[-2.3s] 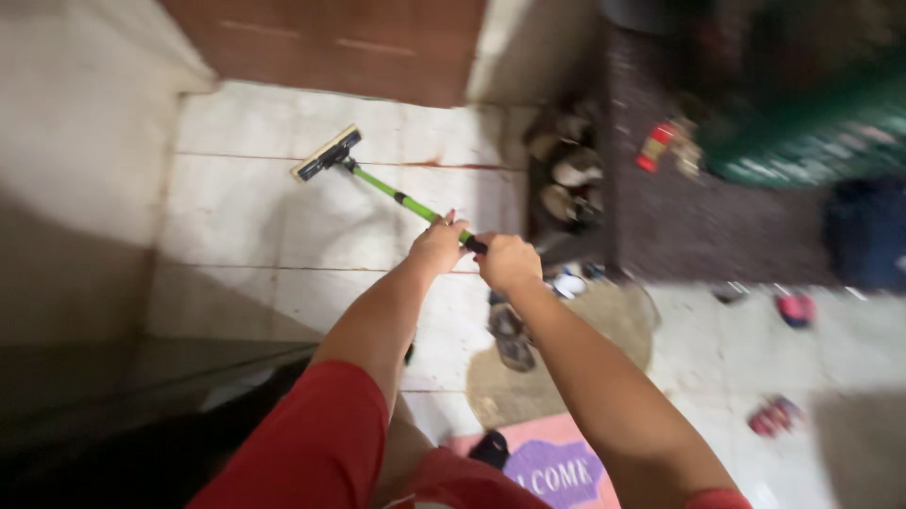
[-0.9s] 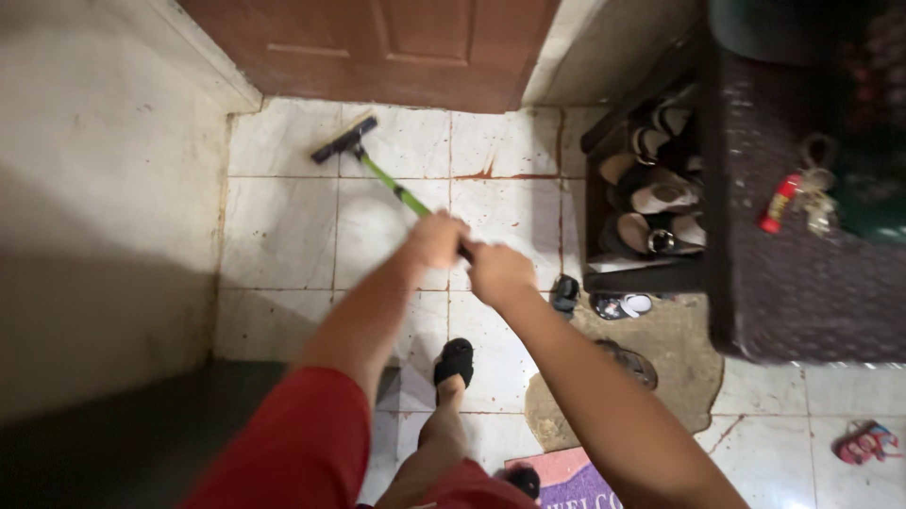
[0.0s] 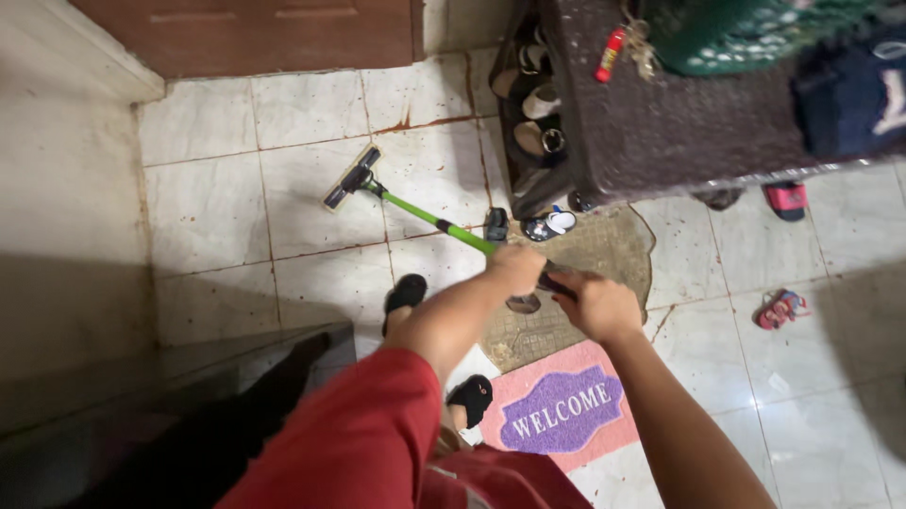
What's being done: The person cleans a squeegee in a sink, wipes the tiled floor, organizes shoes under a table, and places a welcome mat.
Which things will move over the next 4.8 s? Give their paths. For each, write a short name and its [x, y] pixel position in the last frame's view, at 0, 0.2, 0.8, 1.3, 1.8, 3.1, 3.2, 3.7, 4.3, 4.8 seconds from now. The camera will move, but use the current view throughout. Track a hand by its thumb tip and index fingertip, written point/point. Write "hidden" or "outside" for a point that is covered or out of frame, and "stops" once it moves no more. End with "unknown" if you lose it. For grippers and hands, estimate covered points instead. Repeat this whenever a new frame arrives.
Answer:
green long-handled squeegee: [444, 226] [390, 189] [211, 84] [337, 136] [482, 249] [504, 244] [499, 244] [476, 157] [495, 129] [480, 254]
left hand: [527, 274]/[530, 272] [474, 230]/[477, 226] [290, 120]/[294, 117] [418, 184]/[426, 180] [521, 331]/[528, 331] [534, 323]/[536, 325] [524, 326]/[525, 327] [473, 244]/[473, 247] [510, 205]/[513, 203] [512, 328]/[516, 319]
right hand: [554, 298]/[552, 278] [495, 242]/[490, 224] [290, 108]/[284, 103] [428, 190]/[432, 171] [535, 366]/[545, 344] [547, 364]/[552, 338] [535, 370]/[536, 345] [479, 265]/[486, 244] [522, 224]/[526, 201] [542, 368]/[535, 336]

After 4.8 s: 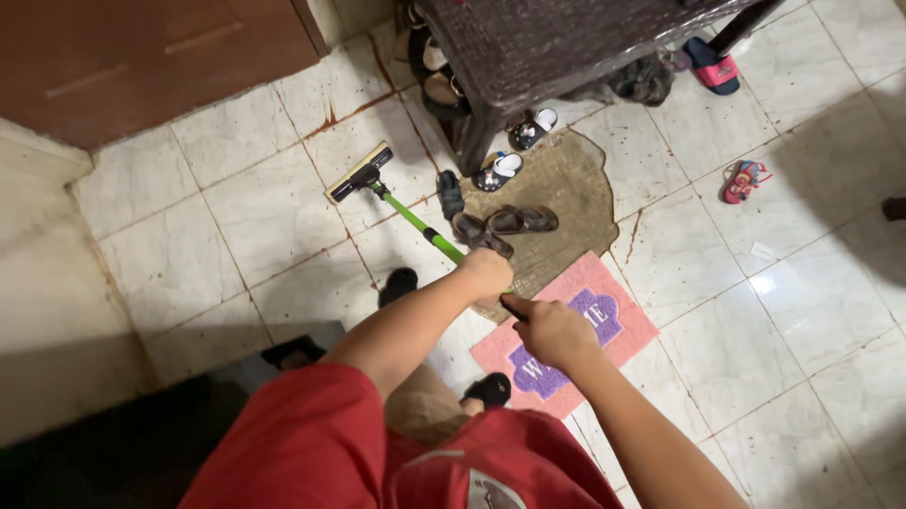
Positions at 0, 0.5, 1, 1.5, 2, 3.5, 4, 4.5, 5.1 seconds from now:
green long-handled squeegee: [430, 235] [359, 186] [303, 141] [421, 224] [490, 269] [498, 280] [492, 248] [565, 232] [418, 266]
left hand: [488, 295]/[489, 285] [411, 253]/[414, 249] [351, 215]/[353, 215] [498, 269]/[495, 273] [596, 299]/[597, 289] [567, 257]/[564, 252] [565, 208]/[562, 202] [637, 190]/[614, 187] [486, 230]/[472, 223]
right hand: [519, 326]/[505, 297] [424, 277]/[417, 252] [347, 229]/[343, 203] [531, 305]/[517, 277] [640, 323]/[627, 296] [630, 264]/[605, 250] [622, 212]/[592, 195] [724, 206]/[697, 190] [522, 230]/[495, 219]

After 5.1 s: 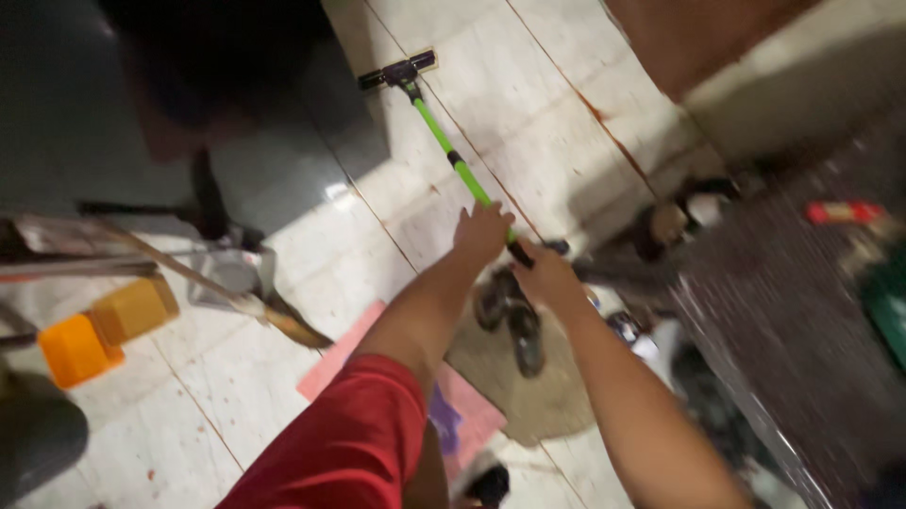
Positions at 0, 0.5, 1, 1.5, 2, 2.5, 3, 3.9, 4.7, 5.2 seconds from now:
green long-handled squeegee: [454, 158] [445, 149] [490, 315] [460, 353] [433, 367] [436, 501] [392, 413] outside [359, 405] outside
left hand: [504, 234]/[509, 220] [484, 235]/[492, 212] [531, 415]/[548, 393] [528, 453]/[533, 436] [492, 457]/[491, 451] outside outside/[447, 489] outside [378, 479]/[385, 471] outside
right hand: [510, 263]/[518, 233] [492, 251]/[495, 223] [548, 467]/[548, 417] outside/[545, 468] outside/[497, 495] outside outside outside outside outside

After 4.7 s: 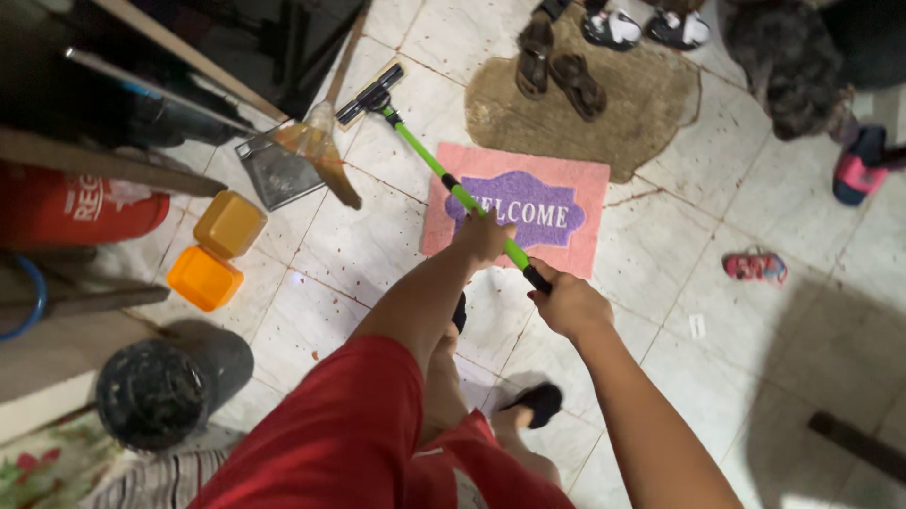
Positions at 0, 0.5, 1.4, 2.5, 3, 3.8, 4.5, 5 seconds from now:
green long-handled squeegee: [450, 182] [499, 293] [459, 223] [421, 249] [349, 227] [385, 7] outside outside
left hand: [499, 247]/[501, 241] [549, 368]/[559, 357] [494, 284]/[484, 267] [452, 305]/[462, 296] [363, 204]/[387, 218] outside outside outside
right hand: [530, 298]/[530, 261] [583, 451]/[591, 410] [480, 358]/[498, 324] [443, 386]/[457, 354] [304, 304]/[359, 229] [294, 184]/[307, 165] [436, 100]/[458, 95] [501, 132]/[554, 115]

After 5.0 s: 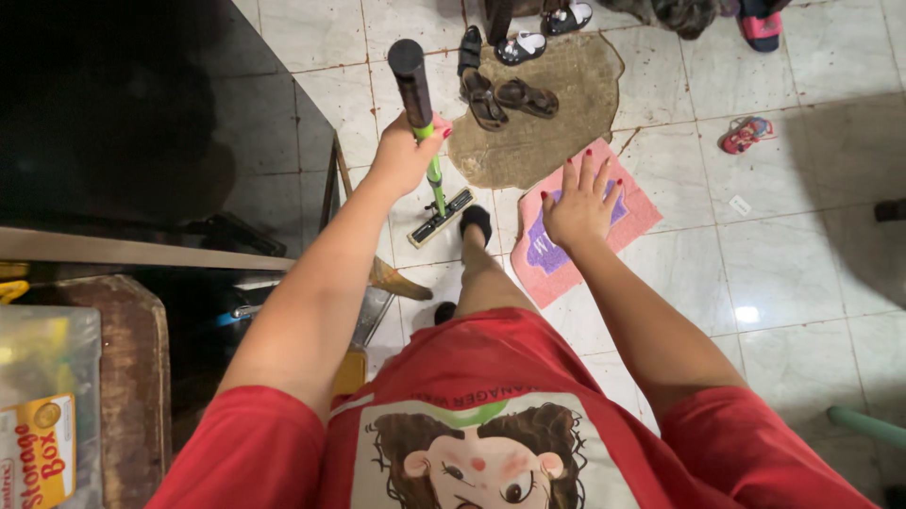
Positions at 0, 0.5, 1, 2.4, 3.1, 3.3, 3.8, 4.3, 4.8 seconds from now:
green long-handled squeegee: [430, 161] [424, 160] [421, 162] [505, 319] [524, 350] [532, 356] [542, 375] [569, 412] [523, 355]
left hand: [442, 136]/[439, 127] [427, 133]/[428, 127] [427, 132]/[426, 126] [562, 346]/[567, 341] [571, 414]/[566, 413] [558, 418]/[562, 416] [586, 425]/[589, 410] [607, 475]/[617, 474] [535, 402]/[541, 400]
right hand: [544, 196]/[572, 161] [553, 204]/[581, 170] [557, 226]/[588, 195] [580, 352]/[566, 362] [595, 474]/[593, 455] [588, 475]/[593, 446] [644, 471]/[651, 458] outside [580, 473]/[589, 457]

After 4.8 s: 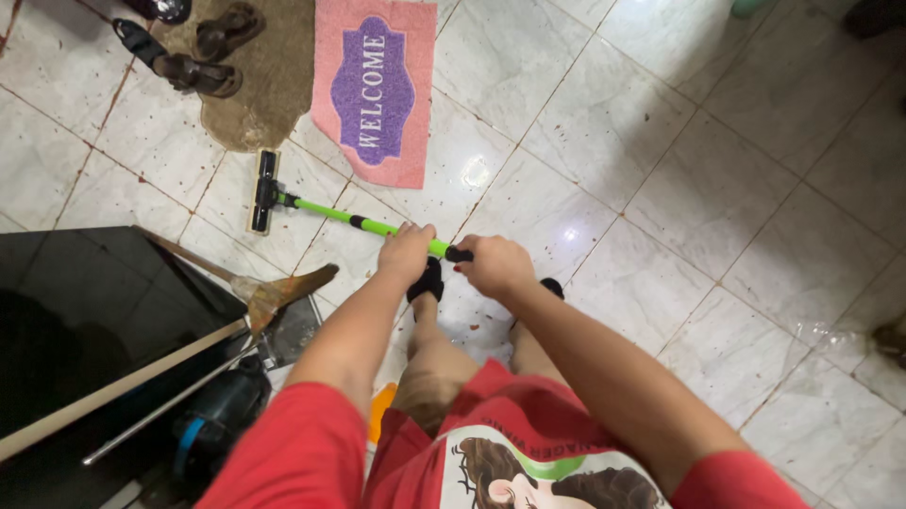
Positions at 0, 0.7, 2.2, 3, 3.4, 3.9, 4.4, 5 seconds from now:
green long-handled squeegee: [357, 221] [401, 231] [36, 291] [80, 308] [80, 308] [80, 308] [80, 308] hidden
left hand: [424, 243]/[430, 237] [476, 239]/[479, 236] outside [211, 261]/[205, 260] [329, 186]/[317, 187] [283, 147]/[275, 147] [203, 101]/[196, 100] [193, 37]/[180, 30]
right hand: [463, 268]/[466, 248] [513, 269]/[513, 249] [221, 259]/[225, 236] [319, 247]/[324, 234] [352, 141]/[361, 131] [322, 86]/[321, 71] [219, 48]/[223, 49] [243, 12]/[235, 8]

